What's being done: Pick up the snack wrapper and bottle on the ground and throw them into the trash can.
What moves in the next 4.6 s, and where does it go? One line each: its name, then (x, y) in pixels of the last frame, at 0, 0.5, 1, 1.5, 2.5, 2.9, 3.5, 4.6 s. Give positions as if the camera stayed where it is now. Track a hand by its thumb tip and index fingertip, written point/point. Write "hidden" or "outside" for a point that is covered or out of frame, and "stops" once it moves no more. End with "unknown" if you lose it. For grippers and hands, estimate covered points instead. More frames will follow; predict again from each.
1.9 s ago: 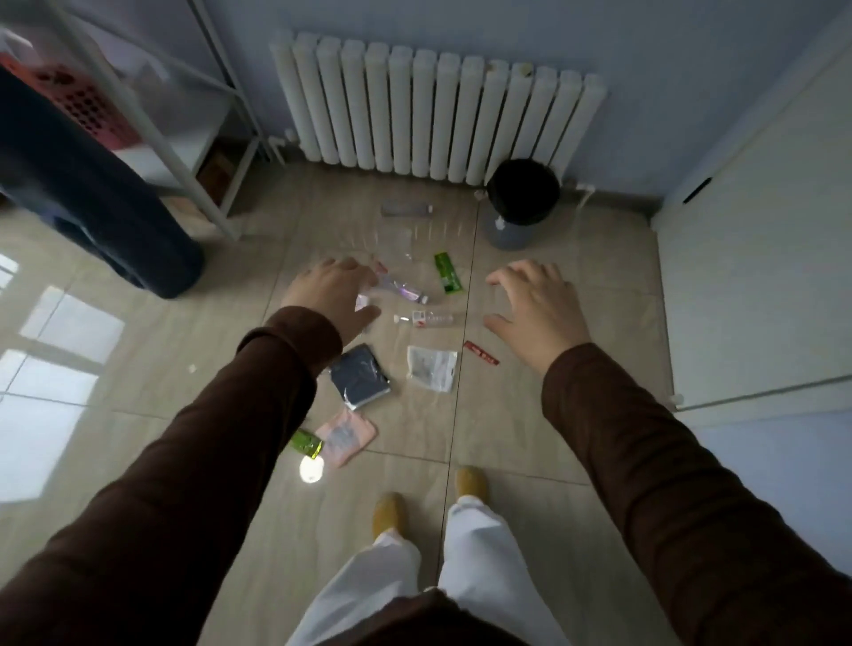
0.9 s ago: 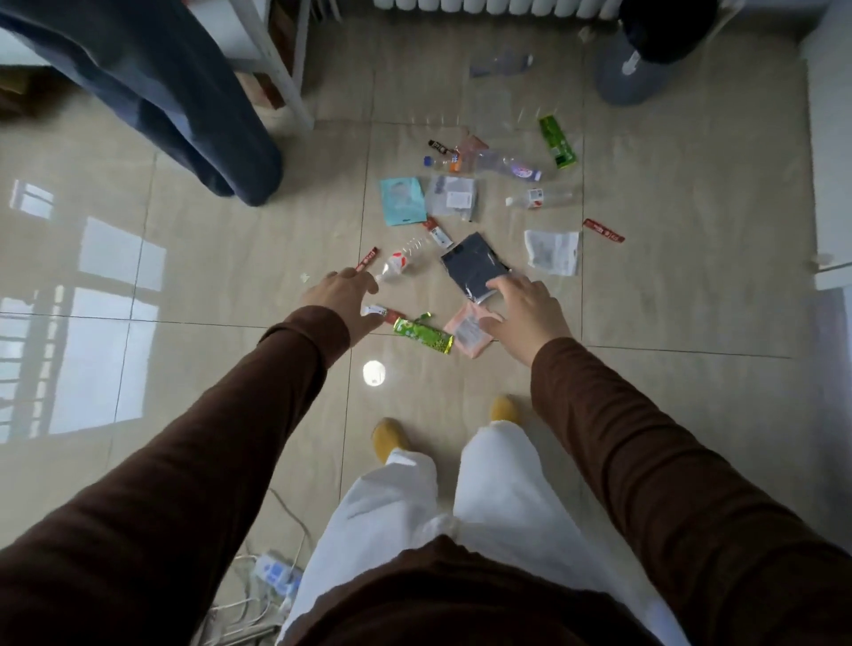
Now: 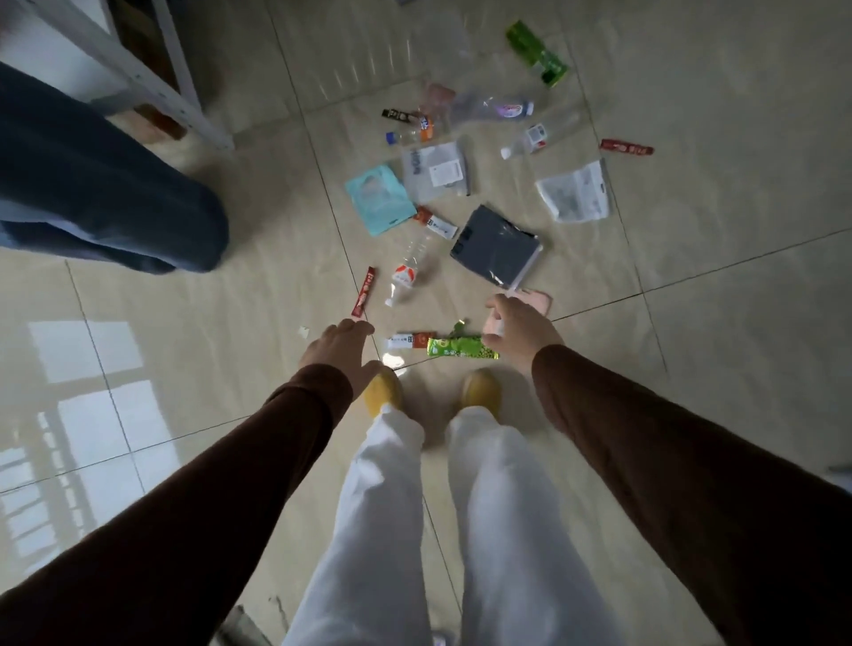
green pea snack wrapper: (461, 346) (461, 346) (451, 342) (511, 318) (473, 304) (481, 289) (501, 300) (765, 212)
pink pouch: (524, 305) (524, 305) (524, 305) (524, 305) (458, 297) (464, 282) (488, 290) (801, 187)
red and white sachet: (409, 341) (409, 341) (420, 335) (363, 282) (409, 265) (422, 266) (447, 289) (703, 183)
red coffee stick sachet: (363, 292) (363, 292) (363, 292) (363, 292) (418, 257) (431, 260) (459, 264) (694, 175)
clear bottle with red label: (407, 269) (407, 269) (407, 269) (407, 269) (413, 257) (411, 257) (430, 275) (633, 169)
left hand: (378, 360)/(369, 328) (406, 347)/(406, 329) (413, 337)/(417, 332) (364, 290)/(359, 294) (415, 271)/(406, 267) (426, 273)/(419, 269) (450, 279)/(453, 259) (716, 159)/(681, 147)
right hand: (485, 337)/(488, 307) (465, 343)/(465, 323) (467, 338)/(464, 335) (502, 314)/(515, 321) (469, 301)/(474, 296) (476, 287)/(480, 279) (498, 296)/(504, 290) (813, 195)/(828, 187)

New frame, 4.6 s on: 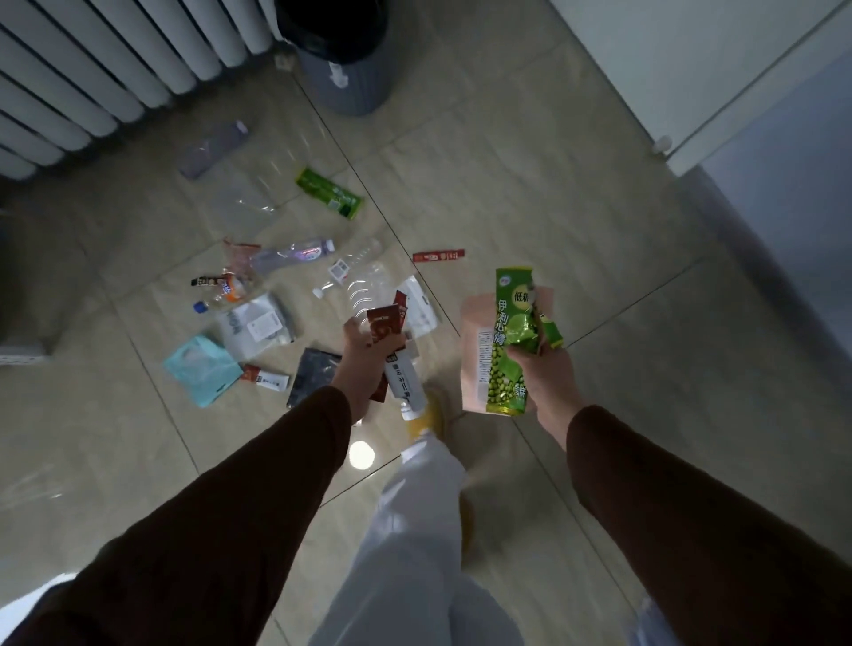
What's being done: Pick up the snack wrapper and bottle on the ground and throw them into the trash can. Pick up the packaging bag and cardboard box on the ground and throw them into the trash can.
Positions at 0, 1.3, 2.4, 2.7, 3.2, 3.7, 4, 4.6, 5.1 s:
green pea snack wrapper: (511, 340) outside hidden hidden hidden hidden hidden hidden hidden
pink pouch: (479, 349) outside hidden hidden hidden hidden hidden hidden hidden
red and white sachet: (397, 357) (398, 40) hidden hidden hidden hidden hidden hidden hidden
red coffee stick sachet: (389, 349) outside hidden hidden hidden hidden hidden hidden hidden
clear bottle with red label: (381, 320) (362, 72) (358, 22) (358, 22) (358, 22) hidden hidden hidden hidden
left hand: (399, 333)/(373, 320) (393, 8)/(376, 34) outside (341, 48)/(321, 37) (377, 202)/(355, 185) (340, 360)/(330, 351) (276, 445)/(262, 425) (175, 435)/(166, 408) (133, 421)/(138, 393)
right hand: (504, 347)/(511, 339) outside outside outside (417, 146)/(401, 134) (398, 296)/(379, 284) (337, 382)/(321, 366) (229, 384)/(224, 361) (222, 392)/(229, 371)

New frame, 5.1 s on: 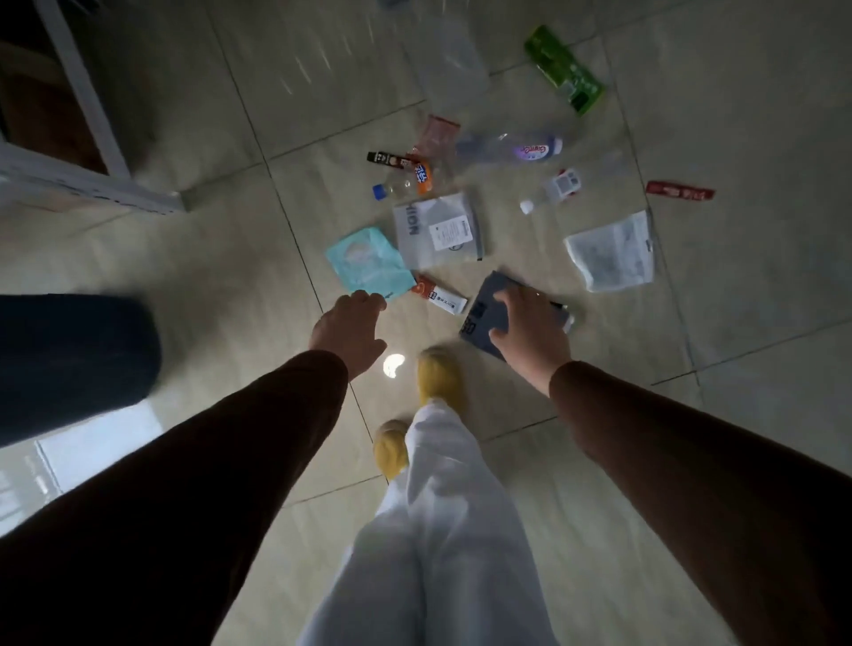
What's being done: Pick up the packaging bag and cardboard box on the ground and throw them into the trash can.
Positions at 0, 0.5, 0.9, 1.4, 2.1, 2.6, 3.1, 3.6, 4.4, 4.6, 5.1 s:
teal pouch: (369, 262) (369, 262) (377, 284) (405, 320) (455, 284) (449, 255) (455, 280) (541, 203) (759, 51) (781, 12) outside
dark gray packaging bag: (503, 314) (503, 314) (510, 322) (520, 336) (537, 299) (579, 270) (530, 301) (645, 252) outside outside outside
red and white sachet: (439, 294) (439, 294) (439, 294) (439, 294) (470, 261) (474, 219) (477, 233) (561, 136) outside outside outside
frosted bag with white label: (438, 230) (438, 230) (438, 230) (438, 230) (438, 230) (428, 241) (438, 307) (507, 245) outside outside hidden
white translucent pouch: (611, 252) (611, 252) (611, 252) (611, 252) (611, 252) (645, 249) (577, 263) (733, 217) outside outside outside
left hand: (382, 339)/(381, 303) (379, 271)/(397, 247) (370, 269)/(386, 235) (408, 299)/(412, 292) (455, 262)/(453, 254) (454, 223)/(462, 213) (463, 247)/(461, 233) (549, 169)/(545, 159) outside outside outside
right hand: (498, 328)/(501, 301) (490, 313)/(500, 288) (511, 317)/(531, 283) (532, 323)/(534, 324) (560, 288)/(561, 283) (602, 261)/(622, 260) (559, 293)/(565, 294) (687, 249)/(683, 258) outside outside outside

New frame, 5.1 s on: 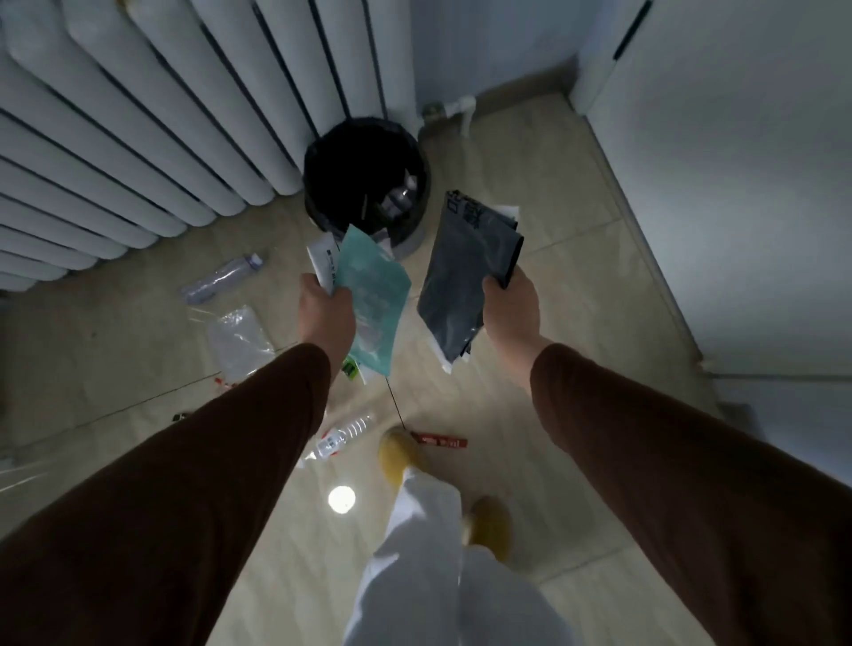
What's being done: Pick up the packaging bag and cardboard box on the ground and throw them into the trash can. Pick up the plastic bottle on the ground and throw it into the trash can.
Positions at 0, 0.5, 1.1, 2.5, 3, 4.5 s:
teal pouch: (371, 298) (332, 170) (367, 200) stops
dark gray packaging bag: (466, 276) (398, 164) (382, 187) (382, 187) hidden hidden
red and white sachet: (322, 262) (286, 133) hidden hidden hidden hidden
white translucent pouch: (506, 214) (421, 101) (413, 173) stops
small bottle with orange label: (201, 442) (201, 442) (201, 442) (201, 442) (201, 442) (278, 442)
clear bottle with red label: (338, 438) (338, 438) (338, 438) (338, 438) (338, 438) (374, 442)
left hand: (339, 293)/(332, 285) (307, 159)/(294, 151) (358, 224)/(343, 213) (179, 567)/(169, 519) (137, 539)/(135, 496) (271, 460)/(276, 430)
right hand: (490, 282)/(481, 279) (409, 146)/(405, 141) (398, 203)/(398, 197) (265, 523)/(268, 497) (248, 514)/(259, 484) (365, 461)/(376, 442)

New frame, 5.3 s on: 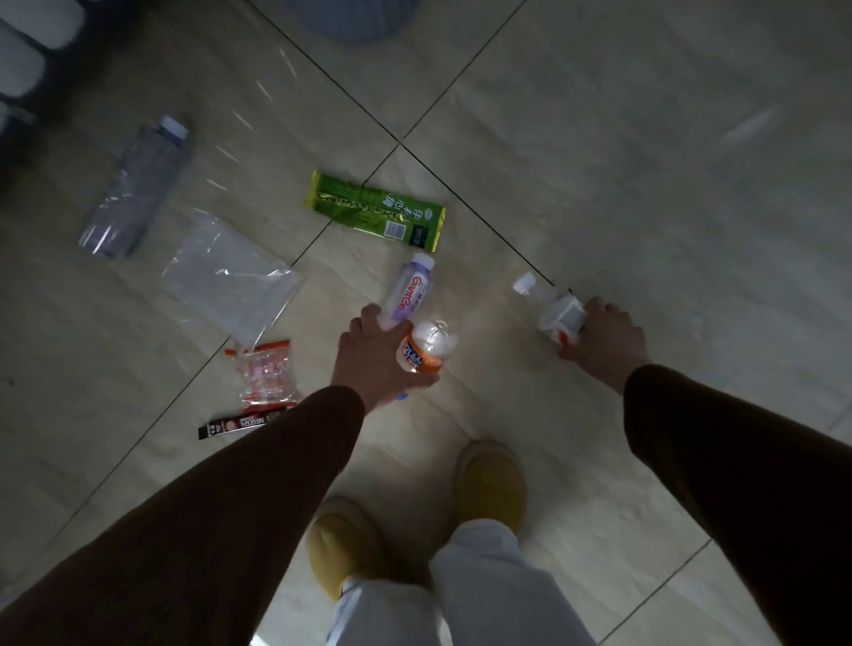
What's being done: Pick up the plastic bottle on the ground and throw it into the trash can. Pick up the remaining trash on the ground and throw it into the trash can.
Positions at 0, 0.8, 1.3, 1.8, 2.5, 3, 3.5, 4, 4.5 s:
small bottle with orange label: (421, 352) hidden hidden hidden outside hidden hidden hidden hidden
Ganten bottle with purple label: (405, 301) outside outside outside hidden hidden hidden hidden hidden
clear bottle with red label: (564, 317) outside outside outside outside stops
right hand: (559, 350)/(588, 316) outside outside outside outside (33, 183)/outside outside/(33, 516) (165, 455)/(165, 403) (238, 393)/(219, 385)

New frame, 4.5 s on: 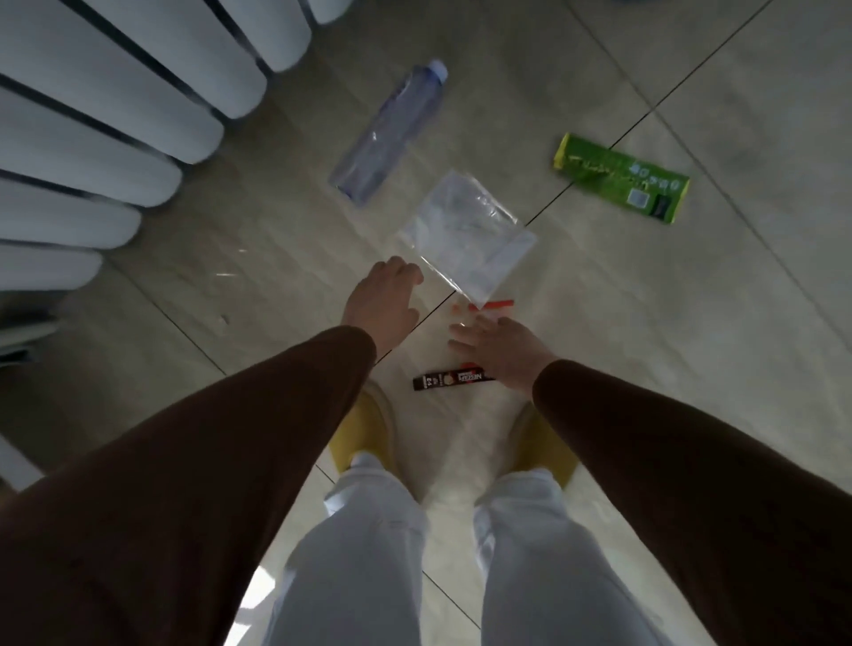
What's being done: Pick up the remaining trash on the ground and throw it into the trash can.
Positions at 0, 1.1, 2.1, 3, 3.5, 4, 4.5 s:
clear plastic bag: (467, 236) (481, 234) (435, 187) outside outside outside outside
purple-tinted bottle: (389, 132) (389, 132) (400, 122) outside hidden outside outside
black coffee stick sachet: (451, 378) (401, 389) (594, 169) outside outside outside hidden
clear and red snack wrapper: (482, 317) (468, 348) (595, 223) outside outside outside hidden
green snack wrapper: (620, 177) (620, 177) (608, 168) outside outside outside outside
left hand: (411, 310)/(416, 280) (448, 245)/(421, 194) (395, 173)/(372, 136) outside unknown
right hand: (489, 347)/(459, 338) (432, 368)/(422, 351) (608, 200)/(639, 163) outside outside outside outside

